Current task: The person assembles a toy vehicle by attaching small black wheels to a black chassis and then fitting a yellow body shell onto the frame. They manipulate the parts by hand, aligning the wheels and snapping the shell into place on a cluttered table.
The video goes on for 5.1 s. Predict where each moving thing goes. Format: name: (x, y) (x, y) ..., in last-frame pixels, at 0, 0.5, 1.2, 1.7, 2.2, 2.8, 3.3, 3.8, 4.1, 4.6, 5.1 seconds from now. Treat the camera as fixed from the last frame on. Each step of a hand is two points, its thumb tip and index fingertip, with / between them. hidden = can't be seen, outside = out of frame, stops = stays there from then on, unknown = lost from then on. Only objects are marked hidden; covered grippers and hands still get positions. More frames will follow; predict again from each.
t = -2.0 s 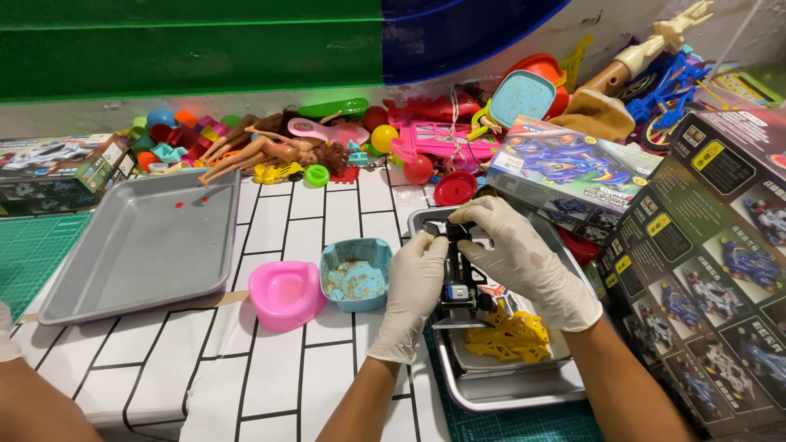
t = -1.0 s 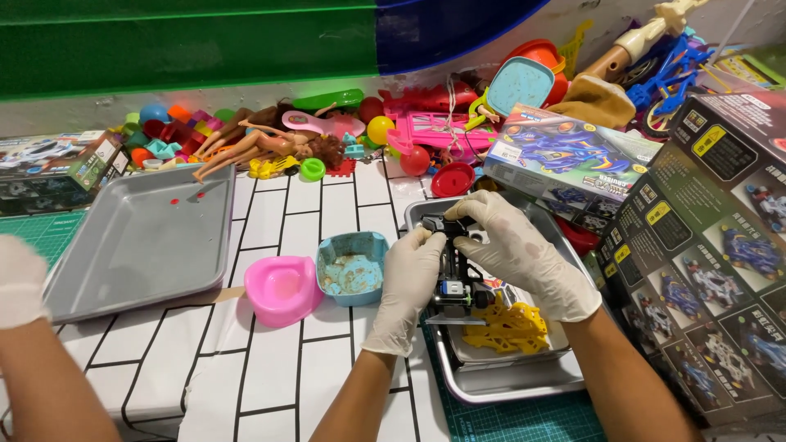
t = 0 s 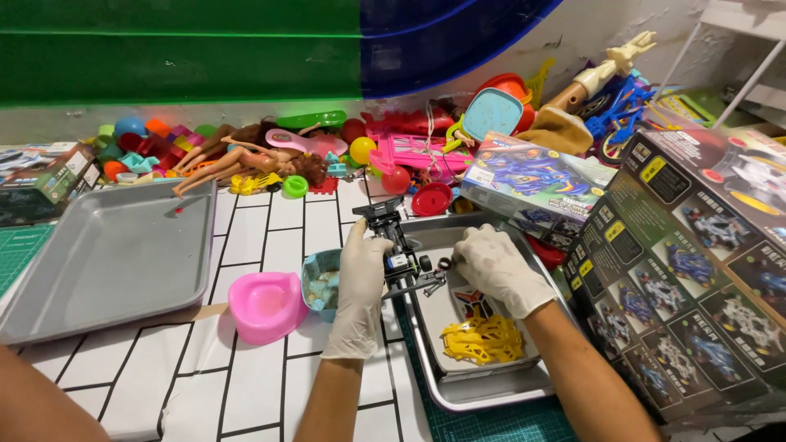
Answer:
black toy car chassis: (395, 249) (391, 247) (406, 258) (409, 258) (431, 270) (431, 270) (428, 279) (429, 278) (429, 279) (430, 280) (414, 270)
small black wheel: (445, 263) (441, 250) (436, 232) (453, 200) (437, 234) hidden hidden hidden hidden hidden hidden
left hand: (386, 242)/(360, 221) (385, 249)/(359, 222) (398, 256)/(388, 233) (404, 257)/(395, 237) (422, 268)/(418, 244) (421, 263)/(418, 242) (411, 242)/(415, 251) (414, 243)/(415, 249) (416, 245)/(416, 252) (414, 249)/(416, 256) (399, 242)/(399, 244)
right hand: (463, 268)/(463, 263) (438, 283)/(429, 266) (436, 238)/(442, 221) (445, 233)/(454, 205) (437, 247)/(438, 228) (440, 236)/(433, 236) (434, 242)/(425, 245) (432, 239)/(443, 207) (429, 243)/(429, 224) (432, 245)/(432, 229) (449, 237)/(448, 224)

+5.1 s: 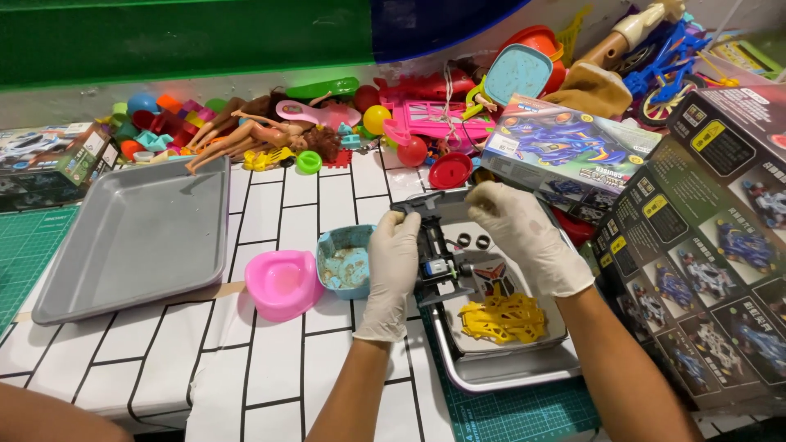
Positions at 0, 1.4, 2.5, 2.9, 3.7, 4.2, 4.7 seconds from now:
black toy car chassis: (431, 248) (438, 250) (435, 248) (448, 246) stops
left hand: (415, 219)/(415, 221) (417, 220)/(415, 217) (415, 220)/(420, 218) (438, 223)/(432, 207) (440, 220)/(433, 208) (443, 223)/(436, 211) (439, 220)/(431, 204)

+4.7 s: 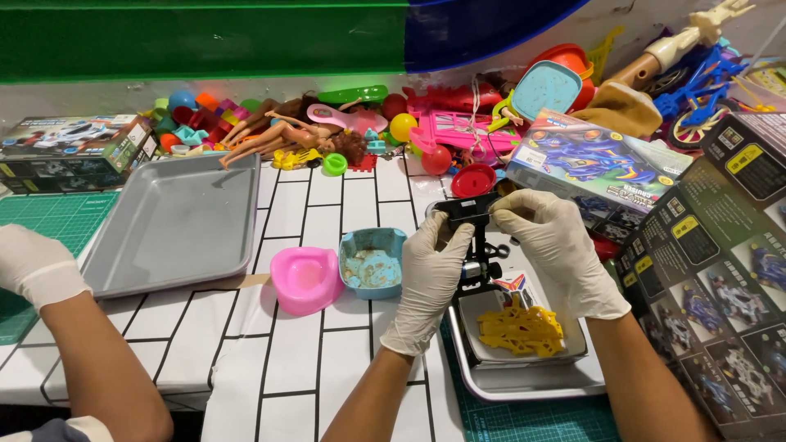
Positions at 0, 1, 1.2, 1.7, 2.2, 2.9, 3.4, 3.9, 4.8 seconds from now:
black toy car chassis: (474, 246) (475, 244) (458, 242) (452, 244) (457, 246) (460, 248) (461, 249) (463, 249) (412, 224)
small black wheel: hidden hidden hidden hidden (495, 205) (484, 215) (483, 215) (482, 216) hidden
left hand: (467, 225)/(460, 209) (470, 224)/(458, 206) (449, 217)/(428, 212) (443, 217)/(424, 215) (448, 217)/(430, 215) (455, 221)/(436, 216) (455, 219)/(437, 217) (455, 218)/(439, 217) (398, 202)/(377, 191)
right hand: (492, 213)/(497, 207) (492, 211)/(495, 208) (497, 212)/(499, 200) (518, 246)/(515, 241) (491, 218)/(492, 203) (483, 224)/(486, 204) (481, 226)/(486, 208) (473, 223)/(479, 209) (483, 257)/(490, 248)

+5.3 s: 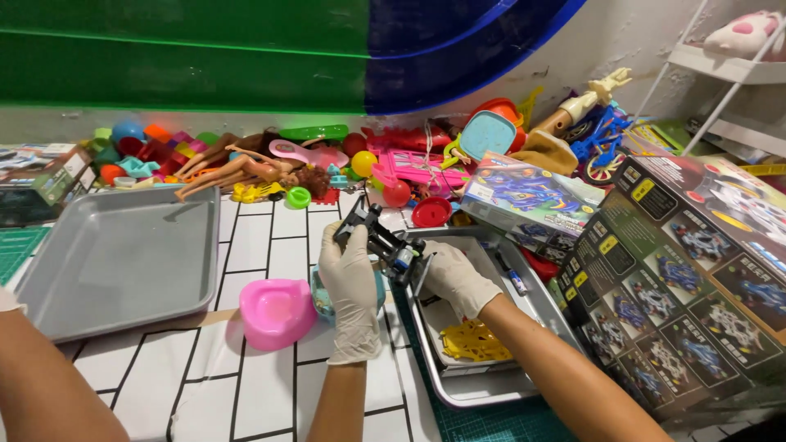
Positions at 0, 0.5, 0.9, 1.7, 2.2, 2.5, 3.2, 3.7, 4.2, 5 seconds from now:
black toy car chassis: (386, 244) (381, 241) (371, 236) (456, 251) (446, 253) (411, 229) (418, 224) (418, 225) (419, 226) (424, 229)
left hand: (360, 231)/(353, 228) (361, 234)/(353, 226) (345, 237)/(327, 220) (425, 244)/(425, 236) (454, 277)/(448, 245) (434, 246)/(417, 224) (444, 243)/(424, 214) (443, 245)/(425, 214) (451, 231)/(392, 210) (448, 250)/(421, 215)
right hand: (404, 271)/(413, 273) (414, 262)/(417, 258) (420, 294)/(418, 282) (492, 219)/(494, 214) (491, 218)/(498, 205) (451, 257)/(454, 237) (450, 253)/(452, 234) (448, 252)/(447, 234) (447, 256)/(447, 238) (449, 257)/(449, 246)

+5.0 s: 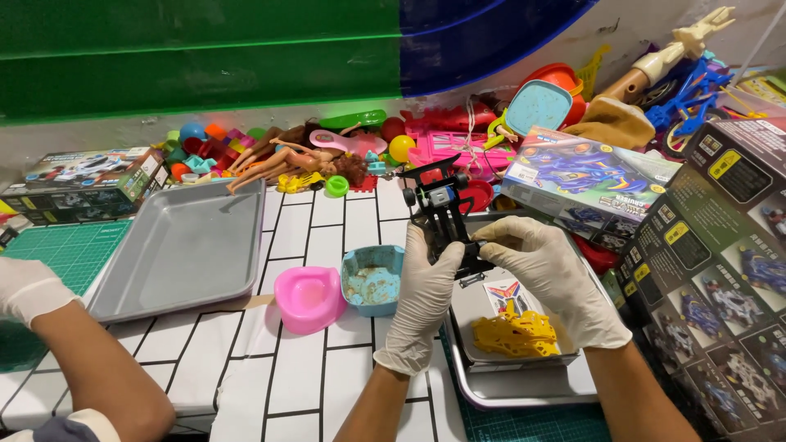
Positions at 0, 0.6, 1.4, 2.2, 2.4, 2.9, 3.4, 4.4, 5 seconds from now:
black toy car chassis: (443, 217) (444, 217) (439, 216) (418, 214) (404, 214) (414, 230) (416, 227) (408, 223) (411, 229)
small black wheel: (498, 260) (498, 260) (498, 260) (498, 260) (498, 260) (477, 251) (453, 239) (444, 232) (442, 240)
left hand: (469, 239)/(442, 201) (469, 239)/(450, 207) (448, 229)/(435, 210) (429, 219)/(418, 207) (408, 221)/(400, 211) (400, 222)/(386, 217) (396, 219)/(381, 221) (390, 230)/(388, 216) (400, 229)/(389, 215)
right hand: (472, 246)/(475, 234) (476, 246)/(475, 233) (488, 237)/(503, 187) (440, 278)/(451, 183) (461, 230)/(458, 215) (476, 238)/(467, 227) (460, 244)/(448, 223) (438, 243)/(440, 225) (444, 245)/(437, 226)

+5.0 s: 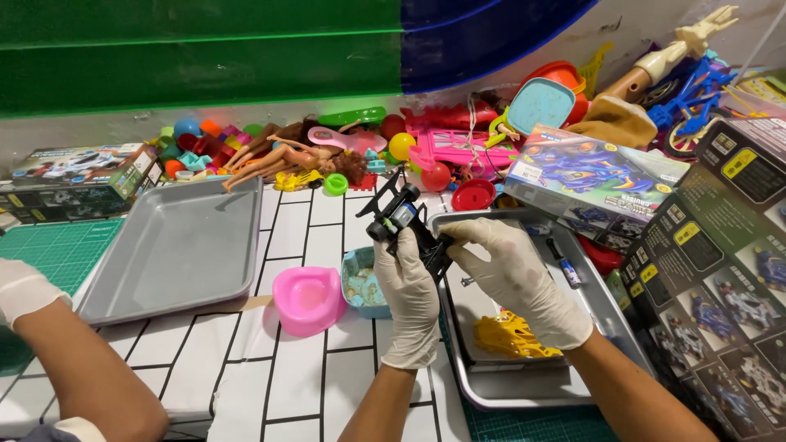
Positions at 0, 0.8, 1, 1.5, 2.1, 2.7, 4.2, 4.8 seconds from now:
black toy car chassis: (411, 230) (410, 215) (416, 208) (494, 232) (457, 262) (459, 261) (460, 281) (462, 280)
small black wheel: hidden hidden (469, 246) (541, 205) (510, 211) (477, 218) (474, 235) (471, 232)
small black wheel: (445, 241) (442, 211) (443, 198) hidden hidden hidden hidden hidden
left hand: (401, 230)/(389, 216) (410, 227)/(389, 203) (425, 229)/(395, 201) (457, 246)/(466, 230) (448, 225)/(444, 224) (446, 232)/(439, 222) (456, 226)/(453, 239) (445, 229)/(443, 236)
right hand: (446, 247)/(439, 226) (484, 238)/(478, 230) (477, 246)/(461, 229) (542, 191)/(533, 183) (490, 220)/(495, 187) (473, 231)/(478, 203) (473, 239)/(473, 225) (471, 234)/(470, 217)

